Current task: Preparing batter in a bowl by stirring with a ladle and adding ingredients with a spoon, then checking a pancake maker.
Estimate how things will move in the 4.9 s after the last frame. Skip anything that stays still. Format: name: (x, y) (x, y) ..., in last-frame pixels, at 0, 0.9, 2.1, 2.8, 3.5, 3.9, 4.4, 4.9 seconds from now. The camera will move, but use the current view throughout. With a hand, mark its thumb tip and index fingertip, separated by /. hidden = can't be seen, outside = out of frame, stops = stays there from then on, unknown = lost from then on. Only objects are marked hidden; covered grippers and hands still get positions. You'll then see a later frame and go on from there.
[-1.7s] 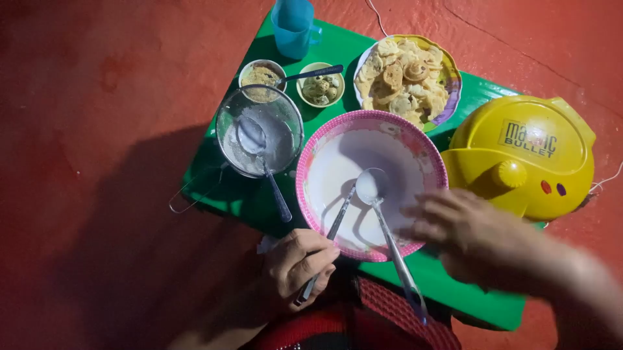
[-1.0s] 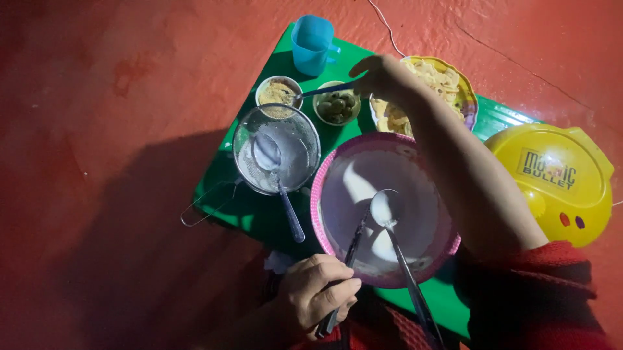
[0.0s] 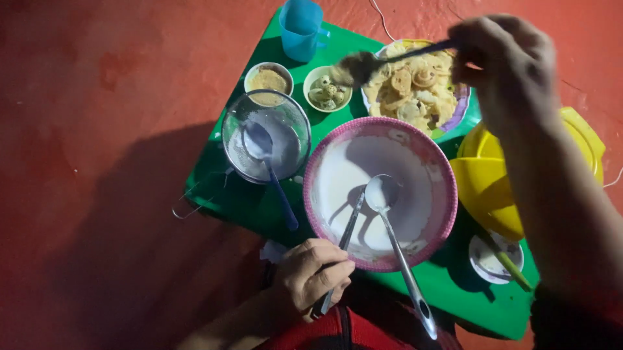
small dark-handled spoon: (394, 58) (411, 138) (301, 69) (320, 83) stops
metal ladle: (398, 251) (398, 251) (398, 251) (398, 253) (417, 191) (425, 220) (434, 206) (413, 195)
pair of black chopsticks: (343, 247) (346, 250) (343, 252) (341, 246) (332, 253) (346, 279) (317, 243) (323, 251)
left hand: (346, 277)/(353, 265) (350, 277)/(358, 265) (350, 281)/(356, 268) (341, 268)/(349, 254) (329, 273)/(338, 255) (344, 298)/(355, 286) (317, 263)/(325, 250) (318, 260)/(326, 249)
right hand: (462, 27)/(456, 30) (455, 124)/(438, 126) (329, 47)/(324, 56) (400, 303)/(379, 281) (427, 198)/(412, 190) (432, 225)/(426, 222) (434, 216)/(429, 210) (412, 213)/(409, 206)

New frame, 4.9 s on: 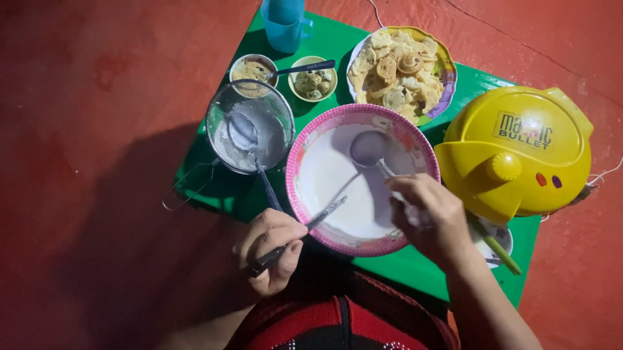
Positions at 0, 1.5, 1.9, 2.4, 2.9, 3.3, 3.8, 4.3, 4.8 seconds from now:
metal ladle: (391, 178) (383, 194) (423, 205) (403, 206) (379, 209) (410, 235) (406, 189) (416, 201) (431, 229)
pair of black chopsticks: (300, 233) (293, 238) (291, 218) (282, 219) (291, 218) (292, 212) (287, 214) (287, 219) (283, 215)
left hand: (294, 242)/(304, 232) (292, 253)/(304, 237) (290, 234)/(298, 220) (280, 234)/(286, 219) (285, 236)/(293, 221) (290, 227)/(295, 212) (281, 233)/(287, 216) (284, 232)/(290, 217) (279, 229)/(285, 215)
right hand: (394, 197)/(391, 191) (398, 230)/(374, 221) (433, 236)/(412, 228) (393, 215)/(390, 201) (377, 224)/(380, 211) (407, 240)/(411, 242) (405, 202)/(405, 199) (416, 212)/(415, 209) (442, 234)/(432, 246)

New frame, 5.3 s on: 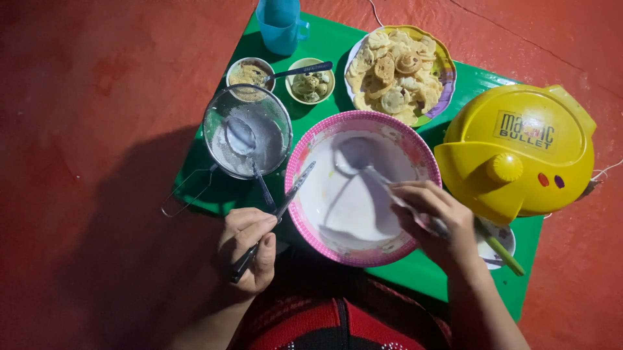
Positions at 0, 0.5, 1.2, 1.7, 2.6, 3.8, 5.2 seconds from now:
metal ladle: (391, 189) (408, 199) (434, 216) (417, 209) (417, 195) (401, 197) (368, 232)
pair of black chopsticks: (274, 220) (282, 228) (290, 243) (289, 202) (290, 193) (266, 205) (336, 240)
left hand: (267, 238)/(275, 221) (275, 240)/(285, 226) (293, 251)/(307, 238) (306, 191)/(311, 186) (299, 191)/(297, 183) (274, 198)/(274, 194) (337, 262)/(352, 245)
right hand: (394, 208)/(391, 194) (409, 215)/(410, 209) (438, 228)/(428, 224) (427, 229)/(420, 216) (433, 229)/(408, 221) (411, 216)/(409, 201) (421, 267)/(402, 246)

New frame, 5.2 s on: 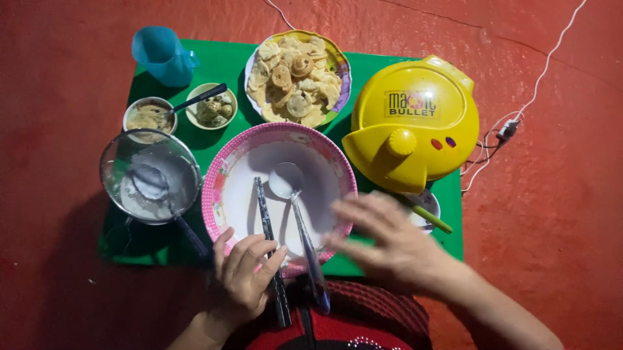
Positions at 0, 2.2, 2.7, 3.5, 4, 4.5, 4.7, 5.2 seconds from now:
left hand: (271, 273)/(284, 252) (288, 282)/(279, 249) (291, 277)/(280, 247) (296, 282)/(280, 244) (291, 286)/(277, 243) stops

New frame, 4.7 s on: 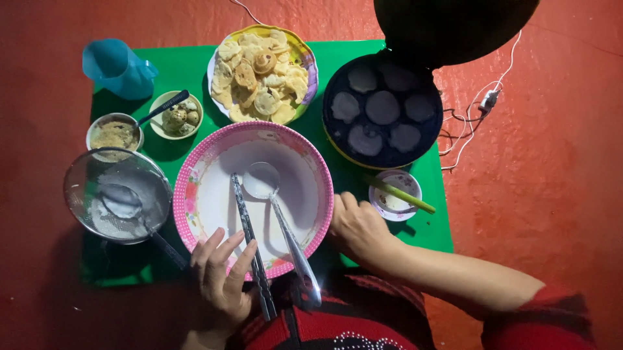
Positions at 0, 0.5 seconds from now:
right hand: (339, 214)/(337, 218) (386, 198)/(379, 170)

